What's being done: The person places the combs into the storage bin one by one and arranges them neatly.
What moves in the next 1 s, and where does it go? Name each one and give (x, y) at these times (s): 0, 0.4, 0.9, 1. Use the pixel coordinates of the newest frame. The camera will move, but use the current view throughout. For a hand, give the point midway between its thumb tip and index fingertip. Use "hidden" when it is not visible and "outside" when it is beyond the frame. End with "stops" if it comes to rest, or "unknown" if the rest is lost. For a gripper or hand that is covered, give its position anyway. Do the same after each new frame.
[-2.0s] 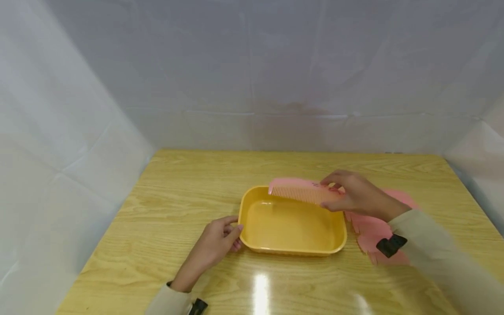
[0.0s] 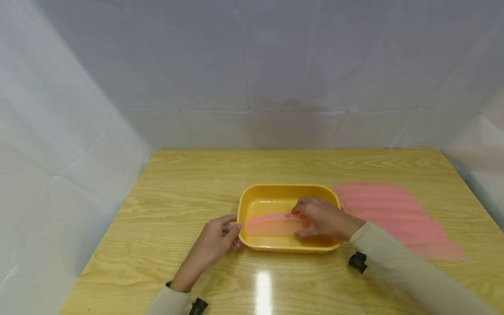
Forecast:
right hand: (286, 222) (286, 224) (295, 205) (301, 200)

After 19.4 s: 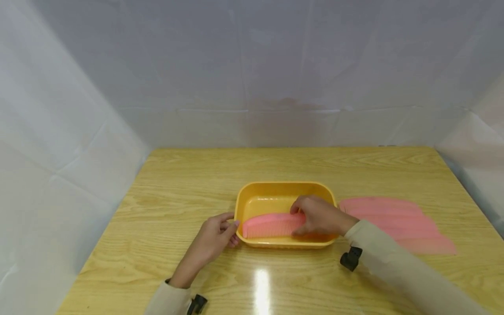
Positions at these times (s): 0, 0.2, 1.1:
right hand: (284, 222) (283, 223) (311, 197)

